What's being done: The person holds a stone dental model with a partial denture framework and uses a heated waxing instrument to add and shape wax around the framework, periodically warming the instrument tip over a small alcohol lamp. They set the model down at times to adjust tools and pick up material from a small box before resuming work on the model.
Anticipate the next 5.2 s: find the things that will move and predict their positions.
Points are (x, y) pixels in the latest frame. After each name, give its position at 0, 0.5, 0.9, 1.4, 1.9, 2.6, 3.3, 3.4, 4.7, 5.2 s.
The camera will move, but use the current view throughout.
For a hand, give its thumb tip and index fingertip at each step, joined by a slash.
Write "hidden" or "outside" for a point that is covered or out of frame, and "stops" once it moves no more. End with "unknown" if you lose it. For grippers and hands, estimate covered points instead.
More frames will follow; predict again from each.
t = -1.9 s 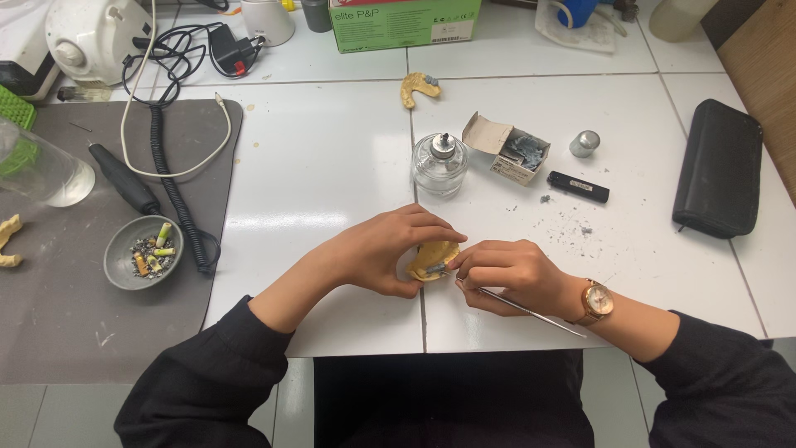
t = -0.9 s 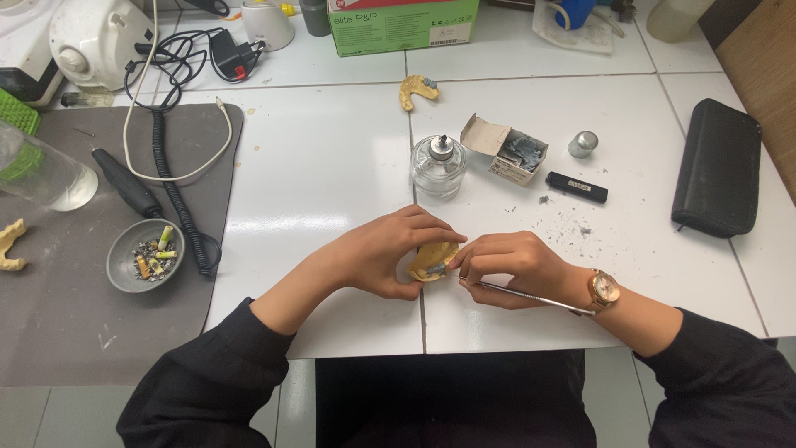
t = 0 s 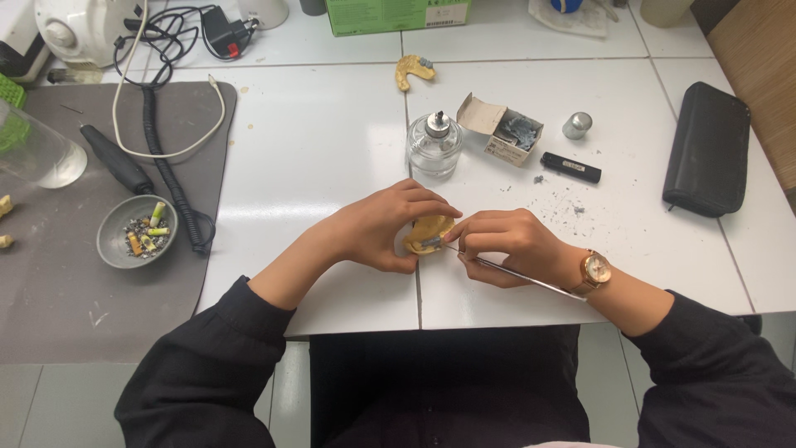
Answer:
yellow stone dental model with full palate and blue wax: (428, 235) (432, 245) (441, 246) (430, 247) (419, 239) (414, 229) (414, 233) (414, 234) (420, 243) (424, 244)
steel wax carver: (516, 274) (525, 290) (538, 297) (516, 291) (500, 286) (486, 282) (481, 289) (483, 293) (498, 305) (508, 303)
left hand: (411, 267)/(456, 216) (415, 278)/(458, 226) (422, 279)/(467, 226) (414, 277)/(455, 228) (423, 263)/(446, 224) (430, 257)/(435, 215) (432, 262)/(435, 214) (432, 263)/(436, 215) (428, 278)/(432, 222) (432, 282)/(438, 224)
right hand: (464, 258)/(476, 259) (468, 269)/(480, 270) (474, 270)/(487, 272) (466, 270)/(477, 270) (463, 264)/(475, 264) (452, 251)/(459, 251) (452, 252)/(461, 254) (450, 255)/(461, 256) (455, 265)/(476, 273) (458, 266)/(473, 267)

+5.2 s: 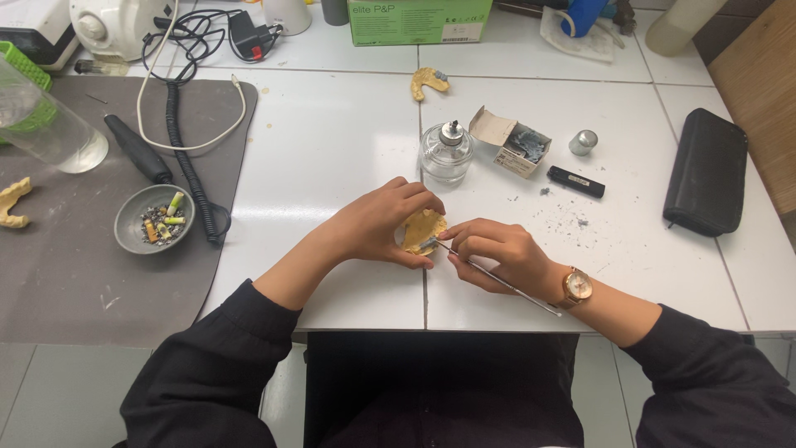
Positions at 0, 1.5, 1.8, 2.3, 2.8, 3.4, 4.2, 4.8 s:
yellow stone dental model with full palate and blue wax: (424, 231) (439, 239) (441, 236) (438, 231) (434, 224) stops
steel wax carver: (498, 279) (539, 249) stops
black zippered instrument case with red lining: (706, 172) (708, 176) (706, 187) (593, 189) (407, 180) (395, 190) (446, 339) (409, 246)
left hand: (429, 271)/(438, 217) (441, 281)/(454, 222) (449, 276)/(462, 218) (491, 220)/(487, 181) (376, 186)/(383, 164) (377, 191)/(377, 169) (440, 306)/(465, 260) (360, 198)/(414, 215)
right hand: (454, 257)/(468, 257) (671, 191)/(745, 137) (694, 185)/(744, 140) (639, 183)/(626, 131) (485, 288)/(514, 209) (508, 233)/(515, 226) (483, 224)/(483, 208) (437, 327)/(423, 287)

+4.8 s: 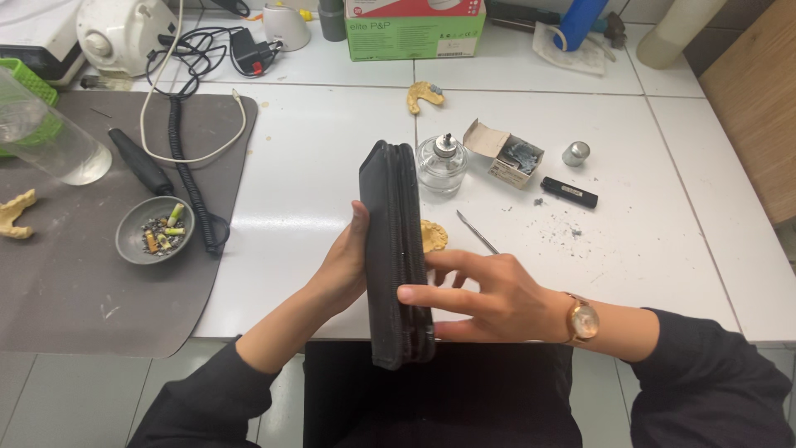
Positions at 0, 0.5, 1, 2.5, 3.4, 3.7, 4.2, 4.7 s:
black zippered instrument case with red lining: (397, 254) (351, 252) (333, 254) (317, 207) (309, 206) (311, 209) (310, 208) (306, 204)
yellow-handled sculpting tool: hidden hidden (321, 217) (321, 217) (321, 217) (318, 217) (303, 222) (289, 157)
left hand: (353, 208)/(408, 224) (353, 244)/(328, 191) (287, 231)/(291, 191) (315, 215)/(296, 199) (319, 175)/(315, 151) (320, 184)/(314, 157) (325, 182)/(321, 150) (269, 120)/(269, 98)
right hand: (427, 333)/(412, 294) (376, 304)/(365, 279) (407, 280)/(379, 279) (384, 294)/(369, 228) (383, 293)/(370, 228) (381, 292)/(368, 229) (380, 292)/(368, 228) (398, 229)/(391, 174)

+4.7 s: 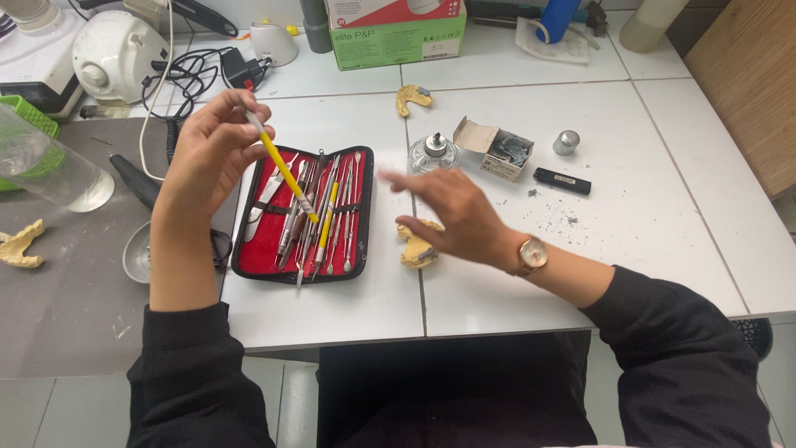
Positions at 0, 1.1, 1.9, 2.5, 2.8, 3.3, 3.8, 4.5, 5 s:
yellow-handled sculpting tool: (282, 165) (507, 241) (521, 279) (510, 273) (508, 274) (509, 277) (507, 287) (503, 290) (502, 292)
left hand: (262, 132)/(260, 111) (409, 285)/(443, 214) (438, 284)/(439, 211) (434, 278)/(443, 215) (432, 278)/(441, 214) (432, 277)/(440, 214) (430, 287)/(439, 218) stops
right hand: (395, 229)/(384, 175) (463, 251)/(472, 238) (461, 260)/(484, 264) (456, 263)/(477, 264) (454, 262)/(475, 264) (451, 263)/(476, 264) (454, 270)/(475, 270) stops

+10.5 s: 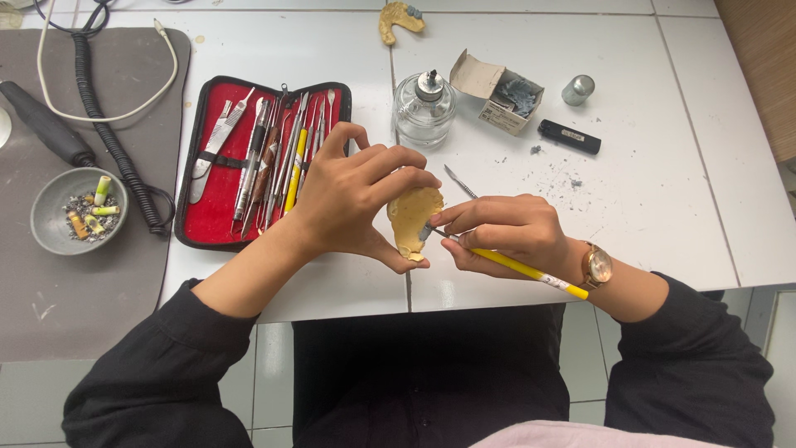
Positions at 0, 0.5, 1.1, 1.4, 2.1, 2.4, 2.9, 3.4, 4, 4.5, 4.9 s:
yellow stone dental model with full palate and blue wax: (414, 221) (420, 216) (423, 219) (423, 234) (417, 242) (412, 251) (423, 248) (445, 219) (448, 204) (446, 197) (452, 200)
steel wax carver: (463, 184) (463, 184) (463, 184) (463, 184) (463, 184) (463, 184) (463, 184) (463, 184) (522, 143) (566, 12) outside
yellow-handled sculpting tool: (515, 265) (550, 245) (553, 217) (552, 201) (521, 209) (533, 212) (561, 175) (494, 159) (506, 154) stops
left hand: (432, 265)/(426, 185) (430, 275)/(437, 180) (424, 268)/(441, 189) (412, 278)/(445, 211) (394, 281)/(440, 219) (391, 296)/(448, 229) (424, 273)/(432, 224) (443, 209)/(437, 194) (439, 196)/(438, 182) (436, 189)/(435, 176) (439, 194)/(441, 180)
right hand: (444, 245)/(471, 253) (472, 221)/(492, 220) (479, 186)/(481, 178) (477, 207)/(488, 196) (452, 248)/(458, 229) (464, 248)/(475, 234) (485, 229)/(512, 207) (493, 189)/(525, 167) (523, 182)/(527, 169) (597, 6)/(585, 27) (581, 13)/(571, 28)

